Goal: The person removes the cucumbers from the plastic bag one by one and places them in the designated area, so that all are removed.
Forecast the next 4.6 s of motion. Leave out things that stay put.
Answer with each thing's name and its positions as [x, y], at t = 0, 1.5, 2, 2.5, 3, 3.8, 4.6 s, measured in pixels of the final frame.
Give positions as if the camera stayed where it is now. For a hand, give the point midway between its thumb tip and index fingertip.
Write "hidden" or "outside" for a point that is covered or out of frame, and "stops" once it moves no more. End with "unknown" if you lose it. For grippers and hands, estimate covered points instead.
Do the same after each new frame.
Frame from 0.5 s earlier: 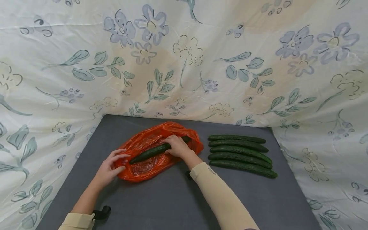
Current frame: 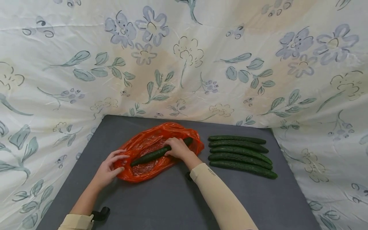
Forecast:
long green cucumber: [162, 152] [159, 150] [157, 147] [171, 142] [188, 144] [211, 153] [232, 163]
right hand: [164, 151] [162, 151] [160, 147] [175, 142] [192, 144] [213, 155] [233, 164]

